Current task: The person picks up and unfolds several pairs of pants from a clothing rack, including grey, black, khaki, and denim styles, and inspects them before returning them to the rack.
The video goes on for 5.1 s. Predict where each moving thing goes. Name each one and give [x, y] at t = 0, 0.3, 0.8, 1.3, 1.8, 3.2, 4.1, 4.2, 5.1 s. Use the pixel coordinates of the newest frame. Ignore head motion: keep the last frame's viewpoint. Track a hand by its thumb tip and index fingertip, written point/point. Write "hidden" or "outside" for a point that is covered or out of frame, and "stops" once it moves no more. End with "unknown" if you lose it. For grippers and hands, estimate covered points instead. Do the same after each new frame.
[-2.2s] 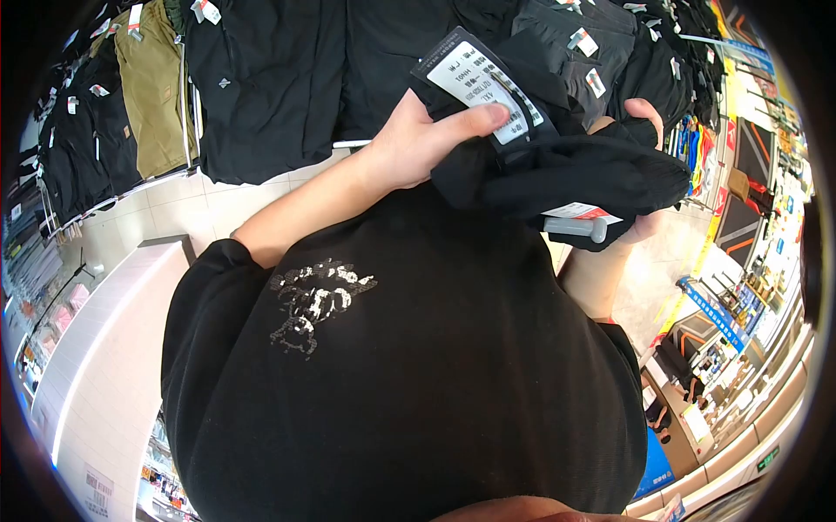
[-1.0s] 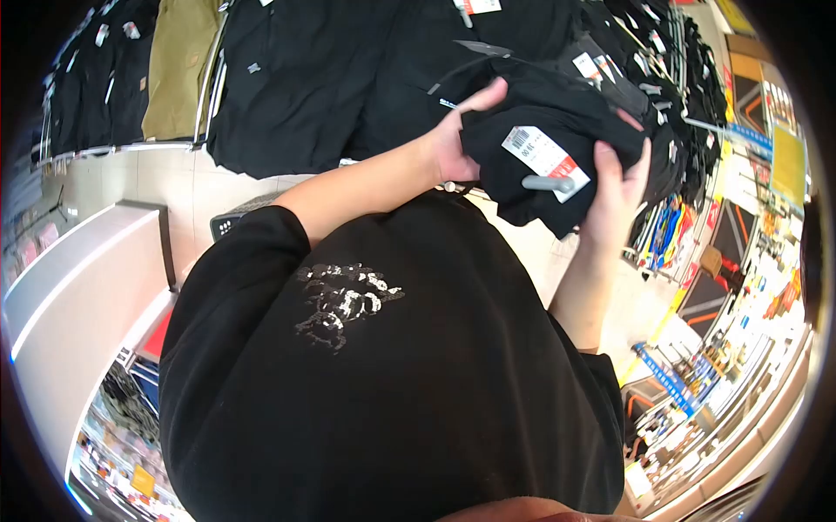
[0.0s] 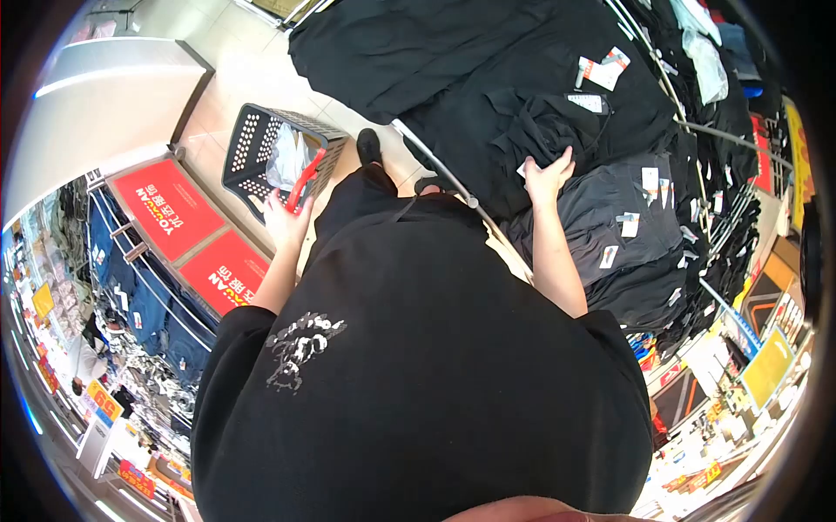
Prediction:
black shorts with small grey logo: [405, 39] [405, 39] [405, 39] [405, 39] [415, 12] [341, 5] [203, 42] [215, 3] [406, 8]
grey shopping basket with red handle: [278, 159] [242, 165] [188, 122] [205, 82] [211, 65] outside stops
left hand: [308, 197]/[277, 188] [295, 207]/[288, 217] [245, 158]/[238, 169] [221, 135]/[216, 145] [219, 117]/[212, 108] outside unknown
right hand: [529, 158]/[574, 149] [523, 168]/[568, 164] [450, 118]/[486, 104] [538, 15]/[558, 18] outside outside/[464, 39] unknown

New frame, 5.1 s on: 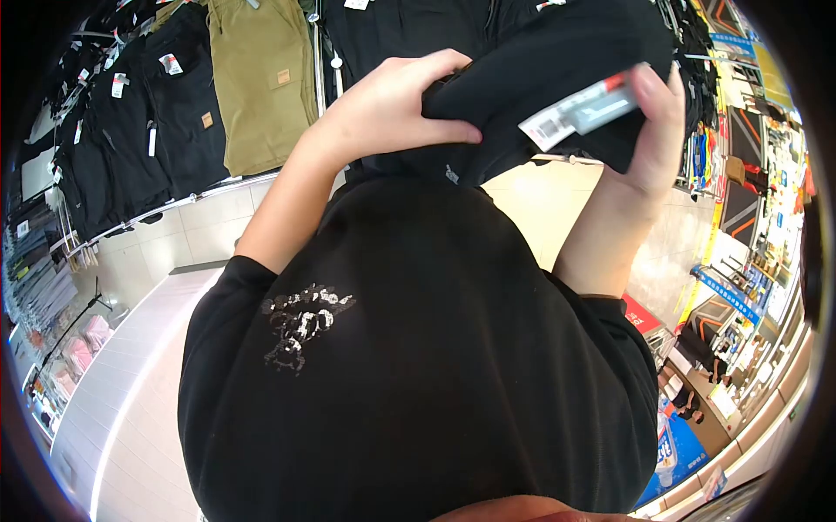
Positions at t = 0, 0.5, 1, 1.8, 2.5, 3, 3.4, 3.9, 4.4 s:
black shorts with small grey logo: [542, 91] [599, 120] [455, 100] [414, 79] [402, 105] [386, 70] stops
khaki cargo shorts: [264, 81] [264, 81] [264, 81] [264, 81] [264, 81] [264, 81] [264, 81] [295, 65] [252, 76]
grey shopping basket with red handle: [231, 220] [231, 220] [231, 220] [231, 220] [284, 258] [221, 301] [180, 296] [161, 258] [158, 254]
left hand: [476, 130]/[472, 76] [444, 136]/[452, 122] [443, 129]/[455, 101] [363, 88]/[381, 88] [344, 274]/[343, 284] [286, 296]/[288, 302] [230, 291]/[230, 290] [194, 284]/[196, 289] [192, 281]/[192, 284]
right hand: [634, 72]/[621, 30] [733, 167]/[741, 117] [505, 101]/[518, 55] [446, 41]/[450, 10] [394, 103]/[391, 61] [386, 112]/[387, 69] [296, 111]/[291, 81] outside [242, 5]/outside

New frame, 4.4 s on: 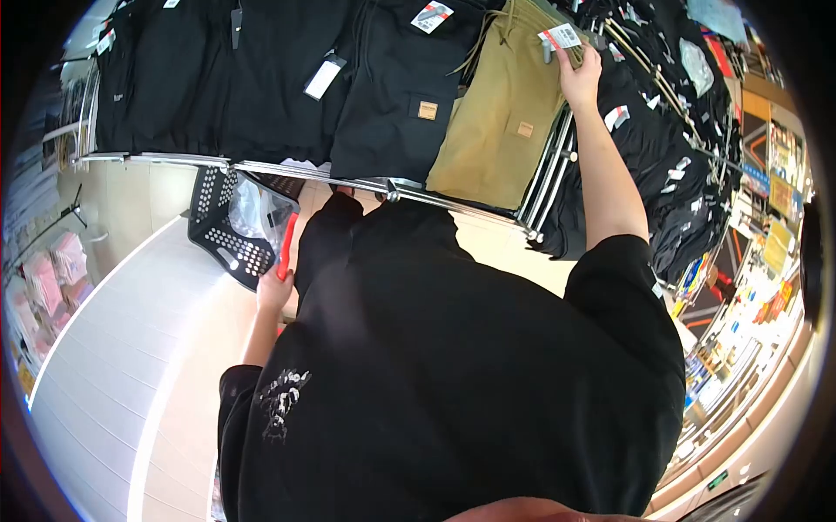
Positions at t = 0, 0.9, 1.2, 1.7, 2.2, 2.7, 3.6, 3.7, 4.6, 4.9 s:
khaki cargo shorts: [507, 107] [553, 284] [543, 284] [543, 295] [549, 285] [562, 276] [564, 364] [596, 372] [597, 254] [602, 273]
grey shopping basket with red handle: [244, 222] [268, 250] stops
left hand: [289, 271]/[283, 272] [534, 326]/[541, 266] [553, 339]/[575, 304] [521, 335]/[559, 303] [519, 310]/[537, 291] [519, 299]/[511, 272] [601, 372]/[603, 377] [650, 372]/[665, 383] [626, 298]/[615, 270] [611, 333]/[616, 316]
right hand: [563, 47]/[579, 45] [624, 389]/[642, 327] [613, 355]/[616, 305] [606, 371]/[648, 335] [645, 349]/[635, 312] [678, 312]/[670, 292] [659, 424]/[665, 401] [671, 407]/[684, 384] [692, 297]/[683, 280] [637, 370]/[684, 350]

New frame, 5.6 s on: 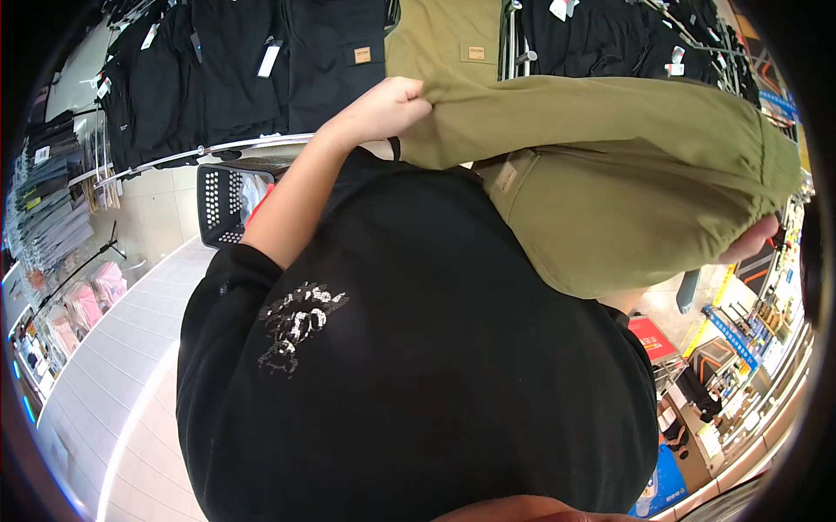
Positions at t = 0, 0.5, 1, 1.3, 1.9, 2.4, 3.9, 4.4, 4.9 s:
khaki cargo shorts: [614, 170] [589, 140] [539, 160] [526, 244] [560, 196] [516, 242] [432, 63] [454, 64] [461, 31]
left hand: [420, 106]/[423, 109] [368, 67]/[397, 50] [337, 111]/[363, 98] [425, 218]/[425, 224] [418, 211]/[439, 196] [435, 341]/[446, 329] [348, 24]/[401, 22] [396, 2]/[397, 1] [387, 70]/[387, 60]
right hand: [749, 202]/[759, 165] [747, 243]/[754, 200] [756, 270]/[749, 220] [751, 279]/[761, 226] [750, 296]/[758, 247] [468, 90]/[459, 78] [529, 50]/[520, 49] [555, 30]/[547, 20] [517, 60]/[518, 45]

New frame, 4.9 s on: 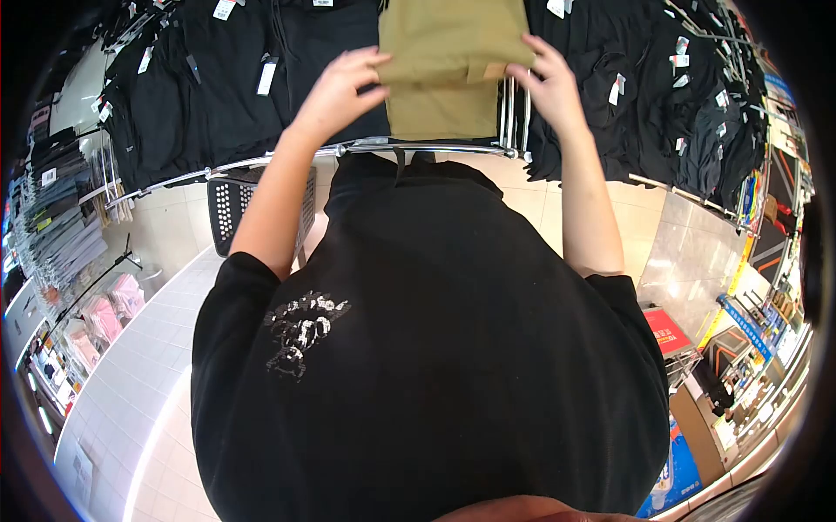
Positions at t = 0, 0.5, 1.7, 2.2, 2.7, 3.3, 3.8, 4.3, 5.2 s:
khaki cargo shorts: [451, 52] [212, 36] stops
black cargo shorts with tan patch: [327, 33] [327, 33] [264, 48] [249, 96] [240, 148] [349, 114] [254, 203] [231, 243] [227, 226]
left hand: [382, 90]/[381, 80] [326, 176]/[324, 167] [180, 129]/[167, 113] [170, 113]/[186, 104] [158, 197]/[165, 143] [251, 135]/[254, 116] [166, 188]/[213, 160] [158, 199]/[180, 195] [166, 197]/[163, 193]
right hand: [515, 69]/[515, 53] [451, 106]/[452, 102] [247, 27]/[245, 9] [206, 74]/[259, 64] [176, 168]/[170, 116] [146, 124]/[157, 47] [106, 352]/[60, 285] [123, 421]/[82, 381] [46, 386]/[58, 401]

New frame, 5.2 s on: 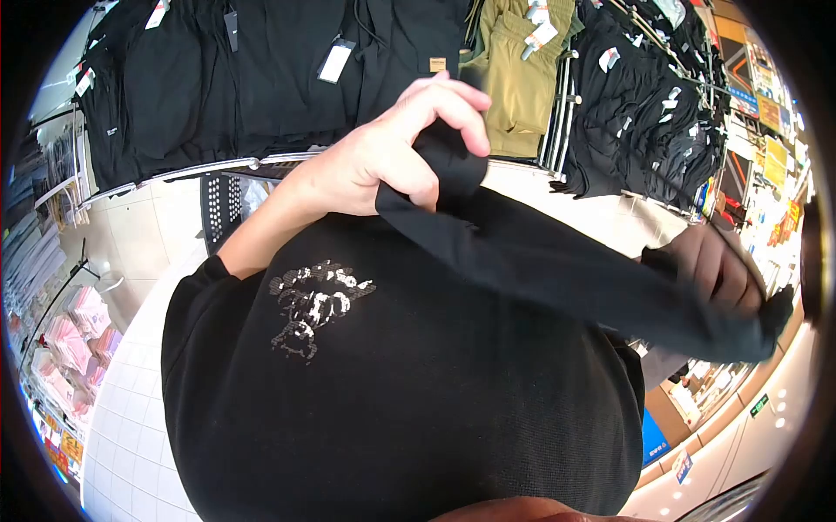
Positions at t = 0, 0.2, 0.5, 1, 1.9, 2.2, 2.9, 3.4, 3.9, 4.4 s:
black cargo shorts with tan patch: [562, 268] [551, 305] [452, 187] [493, 105] [492, 131] [474, 95] [410, 73] stops
grey shopping basket with red handle: [235, 206] [235, 206] [235, 206] [235, 206] [235, 206] [235, 206] [235, 206] [235, 206] [254, 232] [200, 261]
left hand: [437, 221]/[416, 213] [466, 231]/[437, 227] [437, 119]/[445, 90] [408, 41]/[433, 39] [445, 160]/[435, 151] [457, 119]/[455, 103] [417, 105]/[416, 111] [334, 161]/[340, 161] [316, 254]/[299, 255] [265, 250]/[258, 245]
right hand: [725, 355]/[718, 366] [734, 294]/[718, 291] [588, 167]/[533, 100] [560, 117]/[562, 76] [519, 99]/[524, 99] [500, 32]/[523, 11] [495, 123]/[500, 113] [429, 80]/[469, 51] [443, 63]/[456, 34] [387, 145]/[398, 116]

